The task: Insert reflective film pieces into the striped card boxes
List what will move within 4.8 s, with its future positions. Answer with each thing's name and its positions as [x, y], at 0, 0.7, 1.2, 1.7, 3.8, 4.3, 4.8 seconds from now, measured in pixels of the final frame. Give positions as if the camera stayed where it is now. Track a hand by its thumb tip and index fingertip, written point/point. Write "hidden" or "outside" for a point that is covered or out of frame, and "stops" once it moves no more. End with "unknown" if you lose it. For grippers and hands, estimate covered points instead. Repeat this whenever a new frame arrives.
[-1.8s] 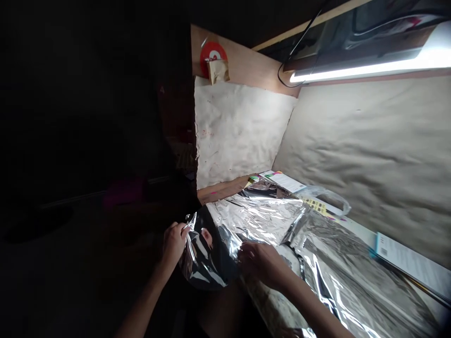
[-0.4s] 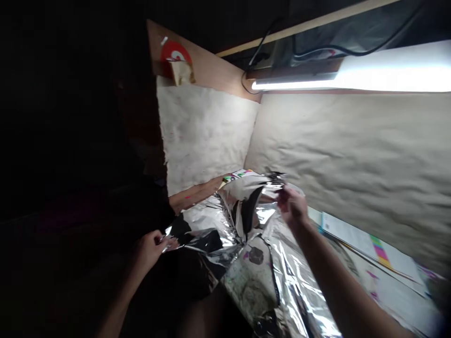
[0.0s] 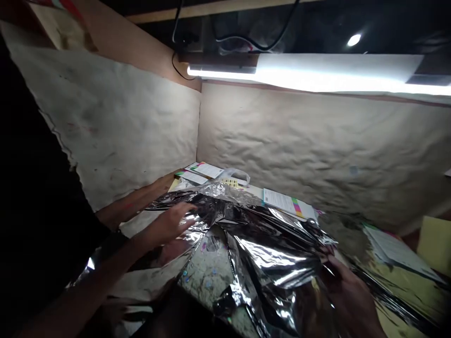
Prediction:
silver reflective film sheet: [257, 230] [283, 263] [283, 258] [298, 300] [280, 253] [261, 272] [260, 226]
left hand: [192, 221]/[193, 211] [240, 214]/[240, 202] [245, 219]/[246, 208] [254, 235]/[260, 221] [245, 268]/[250, 272] [229, 287]/[234, 291] [244, 214]/[232, 223]

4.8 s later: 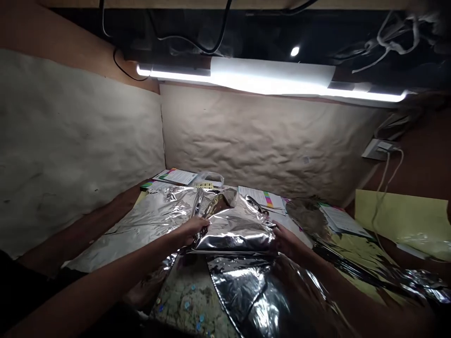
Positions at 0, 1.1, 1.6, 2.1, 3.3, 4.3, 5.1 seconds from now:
silver reflective film sheet: [234, 227] [234, 247] [224, 247] [254, 202] [241, 259] [251, 270] [253, 283]
left hand: [217, 219]/[206, 230] [237, 273]/[236, 246] unknown
right hand: [268, 231]/[265, 223] [234, 219]/[232, 209] [249, 252]/[244, 235] [283, 192]/[282, 191] [265, 267]/[272, 285] [275, 301]/[271, 286] [283, 314]/[274, 320]

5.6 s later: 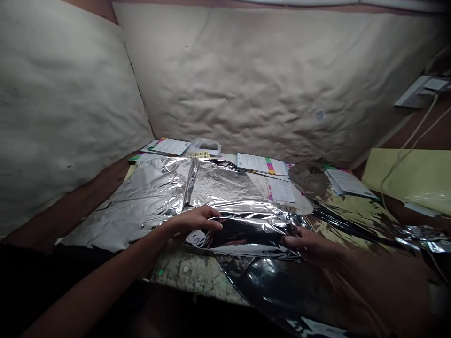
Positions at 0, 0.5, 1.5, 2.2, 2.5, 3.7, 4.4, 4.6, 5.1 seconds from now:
silver reflective film sheet: [243, 235] [240, 231] [241, 228] [246, 242] [242, 271] [246, 255] [250, 276] [250, 287] [260, 248]
left hand: [222, 228]/[223, 230] [245, 248]/[244, 220] [231, 234]/[236, 215] [241, 211]/[243, 200] [256, 255]/[267, 230] [227, 261]/[229, 262] [228, 315]/[242, 272] [230, 292]/[247, 282] [250, 247]/[240, 218]
right hand: [285, 237]/[275, 237] [273, 227]/[271, 232] [253, 245]/[249, 220] [275, 299]/[263, 270] [283, 322]/[258, 285] [257, 268]/[250, 266] [267, 317]/[271, 258] outside/[258, 292] [272, 248]/[272, 250]

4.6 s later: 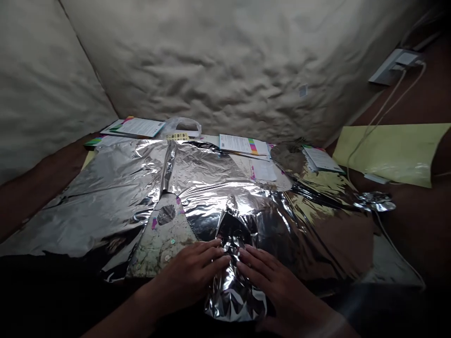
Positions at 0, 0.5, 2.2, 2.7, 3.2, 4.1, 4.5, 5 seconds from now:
silver reflective film sheet: [236, 265] [245, 228] [248, 257] [326, 231] [339, 215] [264, 173] [266, 170] [254, 175]
white card box with colored stripe: [244, 146] [244, 146] [244, 146] [244, 146] [240, 162] [236, 188] [234, 186] [223, 176]
left hand: [216, 273]/[232, 261] [235, 228]/[225, 201] [226, 266]/[244, 260] [279, 238]/[315, 233] [218, 168]/[229, 162] [234, 204]/[236, 167] [234, 204]/[240, 164] [235, 197]/[244, 160]
right hand: [263, 334]/[243, 269] [256, 227]/[256, 228] unknown

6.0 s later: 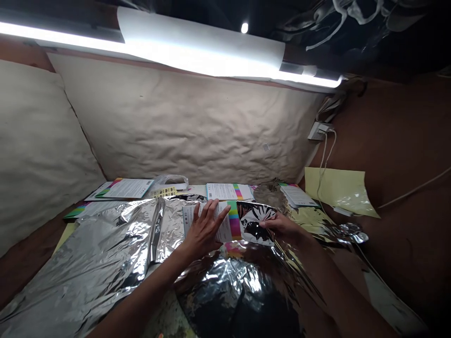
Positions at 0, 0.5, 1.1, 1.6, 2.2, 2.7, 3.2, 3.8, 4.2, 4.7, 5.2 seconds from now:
silver reflective film sheet: [254, 223] [253, 221] [253, 222] [250, 220] [244, 223] [243, 219] hidden hidden hidden hidden hidden
white card box with colored stripe: [212, 223] [211, 222] [212, 221] [212, 220] [207, 222] [210, 222] [206, 223] [218, 255] [221, 273] [222, 287] [228, 297]
left hand: [224, 242]/[229, 207] [222, 241]/[230, 208] [216, 234]/[233, 211] [221, 238]/[233, 210] [224, 242]/[230, 209] [220, 240]/[232, 210] [223, 240]/[227, 205] [224, 227]/[223, 228] [224, 235]/[224, 229] [215, 241]/[215, 238] [210, 249]/[220, 249]
right hand: [259, 225]/[259, 225] [261, 225]/[263, 223] [264, 225]/[261, 219] [252, 224]/[247, 218] [243, 219]/[238, 221] [235, 222]/[232, 227] [227, 217]/[221, 219] [233, 227]/[230, 221] [232, 231]/[231, 228] [230, 243]/[229, 238] [228, 259]/[224, 255]

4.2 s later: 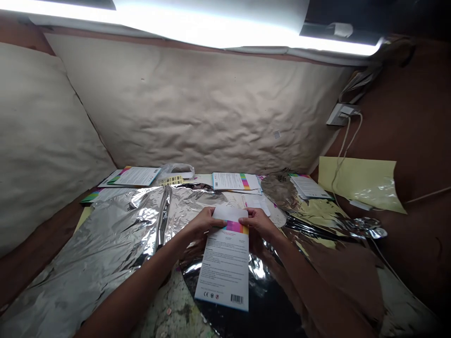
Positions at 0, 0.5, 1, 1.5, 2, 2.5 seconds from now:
white card box with colored stripe: [225, 260] [227, 272] [233, 283] [230, 285] [231, 287] [230, 296]
left hand: [229, 224]/[229, 218] [221, 230]/[220, 227] [216, 236]/[225, 237] [223, 249]/[232, 240] [224, 251]/[223, 248] [227, 253]/[225, 238]
right hand: [237, 221]/[237, 218] [236, 231]/[235, 227] [233, 247]/[229, 243] [234, 250]/[231, 247] [232, 250]/[230, 239] [236, 257]/[236, 247]

